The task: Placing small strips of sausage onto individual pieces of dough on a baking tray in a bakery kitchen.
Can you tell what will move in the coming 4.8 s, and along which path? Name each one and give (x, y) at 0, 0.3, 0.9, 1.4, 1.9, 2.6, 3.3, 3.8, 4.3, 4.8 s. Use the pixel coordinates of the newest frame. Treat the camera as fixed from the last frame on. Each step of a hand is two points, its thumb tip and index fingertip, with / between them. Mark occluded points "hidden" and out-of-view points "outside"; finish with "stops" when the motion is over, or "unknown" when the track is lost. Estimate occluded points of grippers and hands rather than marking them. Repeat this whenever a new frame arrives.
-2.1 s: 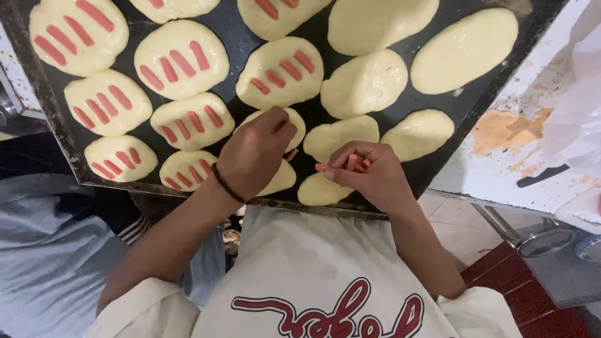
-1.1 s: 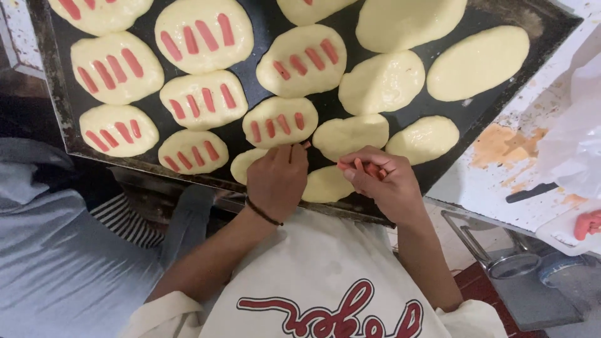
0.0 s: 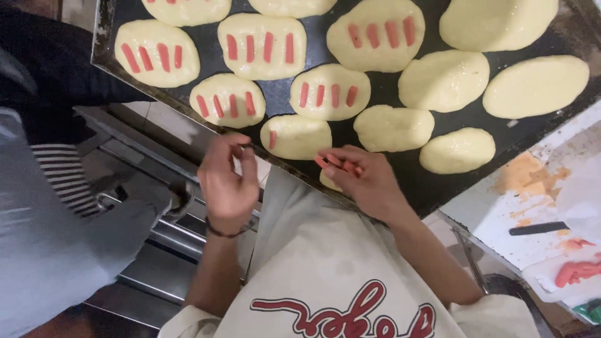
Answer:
first handful of sausage strips: (341, 165) (320, 163) (346, 169) (336, 168) (317, 149) (347, 206) (392, 220) (385, 237) (395, 240) (406, 248)
small sausage strip: hidden hidden hidden hidden hidden hidden hidden (377, 199) (396, 205) (402, 199)
left hand: (244, 147)/(248, 141) (257, 143)/(264, 146) (289, 140)/(293, 143) (299, 132)/(285, 146) (279, 119)/(267, 122) (338, 156)/(331, 155) (373, 190)/(378, 200) (384, 194)/(378, 189) (400, 211)/(406, 208) (402, 200)/(408, 198)
right hand: (326, 171)/(320, 155) (311, 167)/(299, 161) (331, 174)/(327, 163) (318, 162)/(322, 153) (315, 145)/(316, 145) (352, 196)/(343, 186) (390, 226)/(384, 240) (399, 235)/(396, 237) (394, 248)/(397, 234) (404, 243)/(405, 231)

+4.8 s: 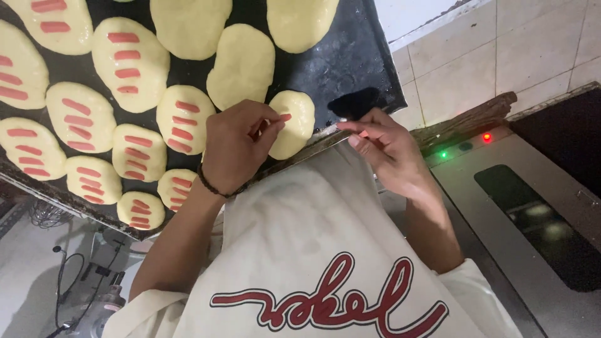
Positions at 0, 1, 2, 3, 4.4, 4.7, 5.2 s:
first handful of sausage strips: (362, 136) hidden (321, 143) (314, 144) hidden hidden (188, 102)
left hand: (281, 120)/(279, 114) (227, 136)/(232, 123) (280, 141)/(280, 140) (273, 155)/(271, 155) (167, 106)/(174, 102) (151, 149)/(156, 145) (148, 163)/(142, 155)
right hand: (353, 136)/(339, 126) (282, 127)/(277, 121) (306, 162)/(308, 137) (296, 161)/(297, 145) (255, 102)/(249, 92) (212, 81)/(208, 70) (191, 131)/(183, 96)

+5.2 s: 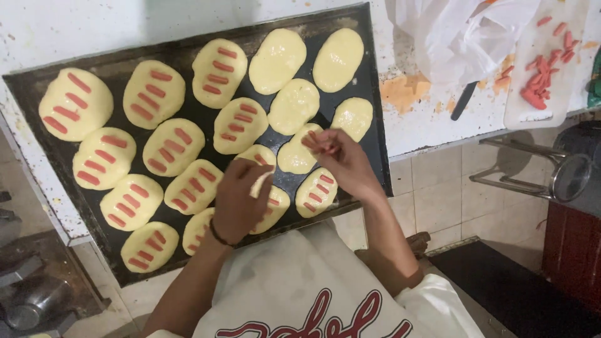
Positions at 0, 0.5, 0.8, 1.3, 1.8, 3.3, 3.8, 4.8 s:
first handful of sausage strips: (319, 144) (312, 207) (329, 191) (328, 178) hidden hidden hidden hidden
second handful of sausage strips: (537, 84) (537, 84) (537, 84) (537, 84) (537, 84) (586, 74) (585, 66) (585, 51)
left hand: (270, 174)/(273, 167) (305, 198)/(312, 196) (301, 162)/(304, 160) (302, 152)/(302, 152) (255, 176)/(254, 170) (500, 75)/(506, 74) (546, 66)/(548, 58) (593, 38)/(572, 34)
right hand: (314, 159)/(314, 141) (308, 209)/(306, 179) (331, 197)/(333, 164) (315, 183)/(318, 166) (294, 159)/(297, 154) (582, 88)/(582, 79) outside outside

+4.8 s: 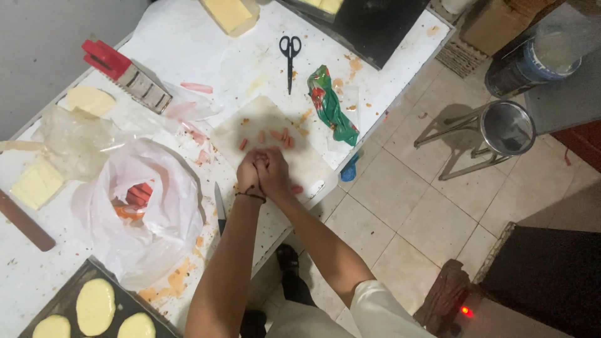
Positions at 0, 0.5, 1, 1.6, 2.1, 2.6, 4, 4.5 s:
second handful of sausage strips: (262, 160) (267, 174) (251, 180) (215, 247) (176, 319) outside outside outside
left hand: (261, 147)/(260, 145) (277, 164)/(271, 151) (279, 184)/(273, 178) (223, 200)/(222, 191) (166, 292)/(173, 289) outside outside outside
right hand: (259, 156)/(258, 153) (269, 171)/(275, 157) (252, 202)/(241, 202) (200, 249)/(192, 255) (176, 291)/(169, 307) outside outside outside

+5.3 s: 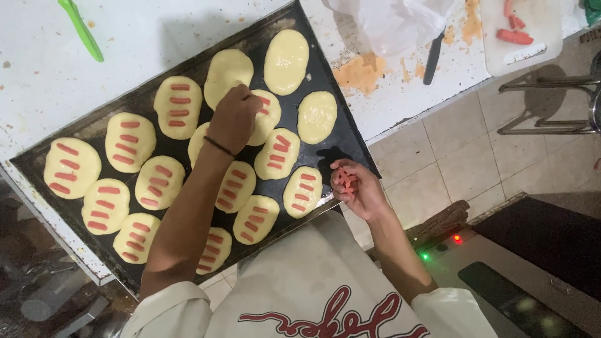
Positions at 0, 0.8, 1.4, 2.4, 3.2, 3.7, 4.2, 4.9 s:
second handful of sausage strips: (346, 182) (335, 192) (311, 182) (303, 175) (319, 182) (316, 166) (321, 178) (321, 196)
small sausage strip: hidden hidden hidden hidden hidden hidden (217, 87) (235, 70)
left hand: (254, 109)/(255, 110) (260, 118)/(259, 117) (295, 189)/(299, 181) (280, 173)/(291, 171) (245, 49)/(240, 56) (303, 166)/(314, 144) (225, 89)/(221, 87) (237, 66)/(233, 71)
right hand: (346, 169)/(333, 164) (330, 183)/(325, 176) (293, 191)/(299, 184) (283, 188)/(293, 183) (309, 181)/(304, 175) (301, 164)/(309, 159) (317, 172)/(310, 156) (314, 182)/(303, 174)

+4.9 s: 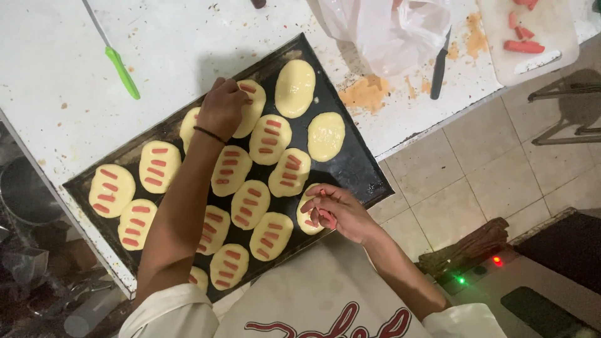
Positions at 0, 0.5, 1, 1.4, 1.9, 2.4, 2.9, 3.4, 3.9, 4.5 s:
second handful of sausage strips: (325, 214) (312, 190) (311, 195) (312, 199) (303, 198) (311, 200) (331, 190) (375, 196) (388, 207) (390, 206)
left hand: (247, 99)/(244, 103) (302, 202)/(304, 199) (239, 112)/(238, 115) (240, 108)/(236, 113) (236, 149)/(243, 150) (240, 120)/(235, 122) (318, 206)/(326, 192) (295, 144)/(298, 140) (282, 117)/(278, 111) (272, 100)/(271, 96)
right hand: (318, 201)/(308, 193) (297, 206)/(305, 193) (303, 203)/(307, 190) (300, 208)/(302, 200) (293, 194)/(292, 185) (305, 207)/(297, 196) (311, 198)/(326, 192) (367, 194)/(374, 184) (374, 196)/(376, 199) (378, 219)/(376, 216)

